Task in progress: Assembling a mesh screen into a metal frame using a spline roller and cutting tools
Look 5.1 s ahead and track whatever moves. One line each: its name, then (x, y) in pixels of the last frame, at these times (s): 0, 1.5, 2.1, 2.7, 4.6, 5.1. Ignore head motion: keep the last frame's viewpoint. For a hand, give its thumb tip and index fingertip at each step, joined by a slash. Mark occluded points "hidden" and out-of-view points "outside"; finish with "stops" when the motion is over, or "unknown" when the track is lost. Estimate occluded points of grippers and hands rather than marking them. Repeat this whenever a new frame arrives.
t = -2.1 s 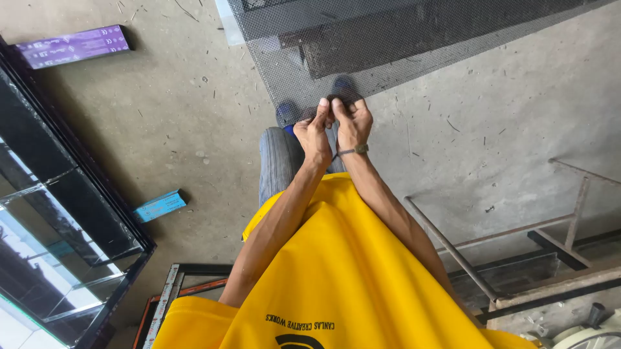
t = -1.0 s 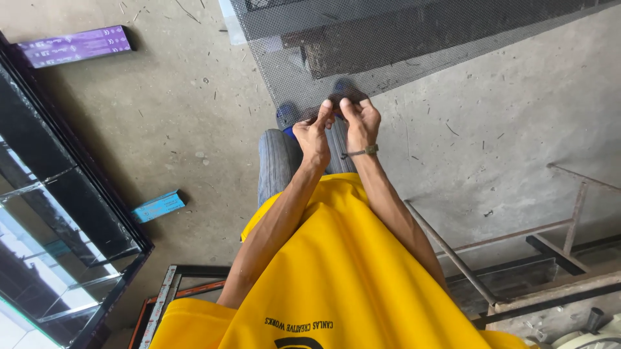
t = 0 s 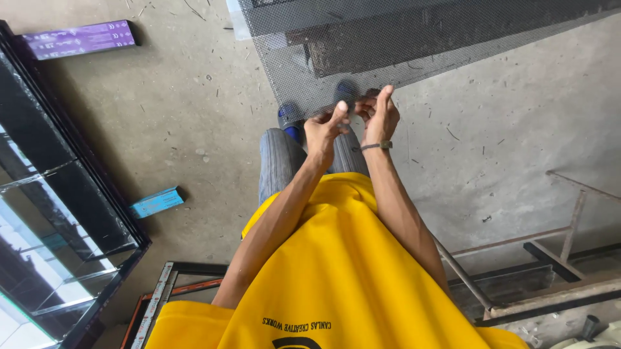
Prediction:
black mesh screen sheet: (388, 39) outside outside outside outside outside
left hand: (348, 105)/(344, 114) (444, 119)/(468, 129) (383, 123)/(378, 122) (313, 119)/(315, 84) unknown
right hand: (388, 85)/(371, 100) (582, 80)/(579, 63) (415, 2)/outside (513, 71)/(506, 71) unknown

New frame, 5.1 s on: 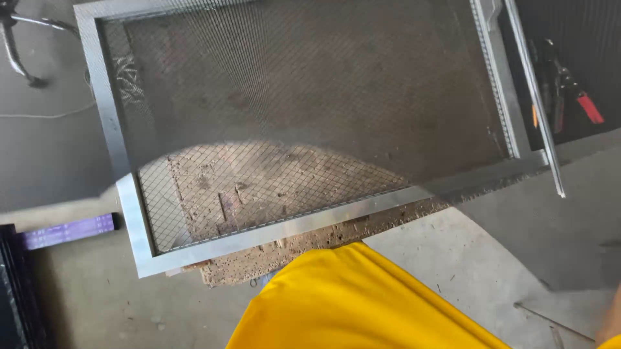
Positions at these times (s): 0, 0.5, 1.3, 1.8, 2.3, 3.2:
black mesh screen sheet: (286, 84) (304, 113) (298, 122) (308, 117) (304, 121) (299, 119)

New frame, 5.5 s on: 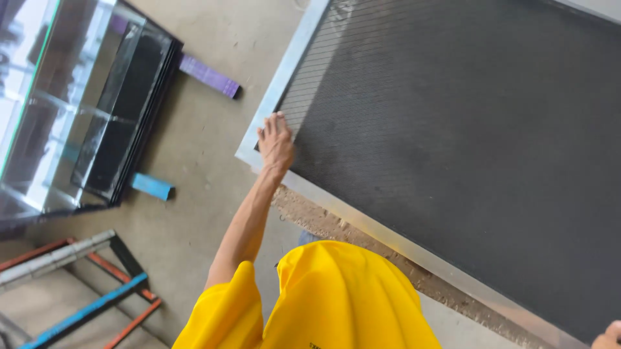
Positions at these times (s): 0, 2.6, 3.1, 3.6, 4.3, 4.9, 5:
black mesh screen sheet: (456, 136) (446, 151) (477, 123) stops
left hand: (285, 132)/(281, 112) (262, 143)/(252, 139) (443, 213)/(455, 208) (517, 268)/(539, 250) (544, 259)/(554, 242) outside outside
right hand: (609, 313)/outside (615, 315)/(609, 311) outside outside outside outside outside

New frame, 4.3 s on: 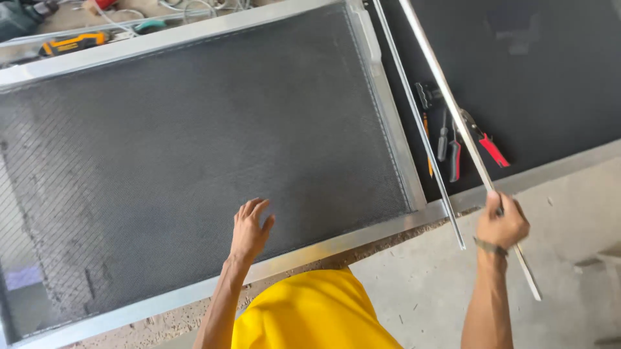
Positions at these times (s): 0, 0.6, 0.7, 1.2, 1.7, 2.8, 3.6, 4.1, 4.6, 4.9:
long thin aluminum strip: (456, 114) (166, 127) (194, 192) (195, 245) (251, 222) (271, 243) (283, 238) (274, 243) (259, 247) (268, 245)
left hand: (272, 216)/(268, 200) (144, 177)/(197, 134) (186, 213)/(197, 203) (151, 275)/(143, 267) (173, 229)/(173, 224) (187, 273)/(187, 266) (205, 268)/(203, 264) stops
right hand: (498, 190)/(495, 193) (257, 208)/(271, 170) (376, 158)/(372, 169) (333, 182)/(333, 179) (346, 216)/(338, 210) (393, 207)/(387, 196) (391, 204)/(388, 198) (386, 202)/(388, 203) (383, 202)/(391, 204) (368, 210)/(369, 208)

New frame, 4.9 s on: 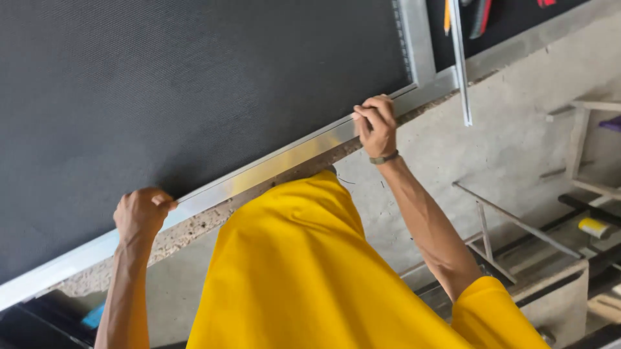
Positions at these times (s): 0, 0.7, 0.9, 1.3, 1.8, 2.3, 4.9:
left hand: (172, 202)/(171, 199) (331, 140)/(334, 114) (326, 138)/(333, 116) (362, 127)/(365, 104) (372, 130)/(367, 105) (379, 124)/(374, 104) outside
right hand: (354, 111)/(355, 107) (355, 110)/(355, 101) (364, 123)/(370, 96) (377, 112)/(377, 95) (376, 106)/(382, 100) (382, 90)/(385, 101) unknown

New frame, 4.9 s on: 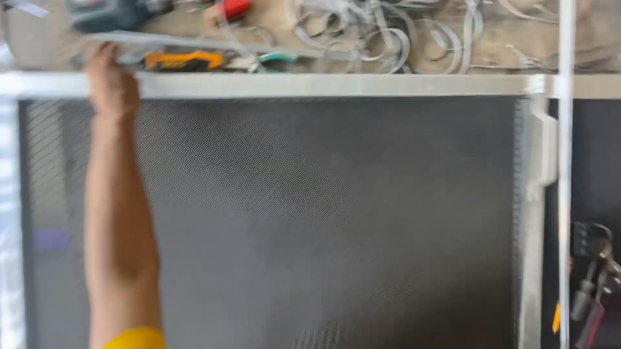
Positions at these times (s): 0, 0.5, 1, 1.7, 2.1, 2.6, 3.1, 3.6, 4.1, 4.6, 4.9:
metal spline roller: (109, 59) (213, 136) (327, 220) (529, 345) (510, 333) outside outside (555, 289) (526, 259) (535, 248) (529, 251)

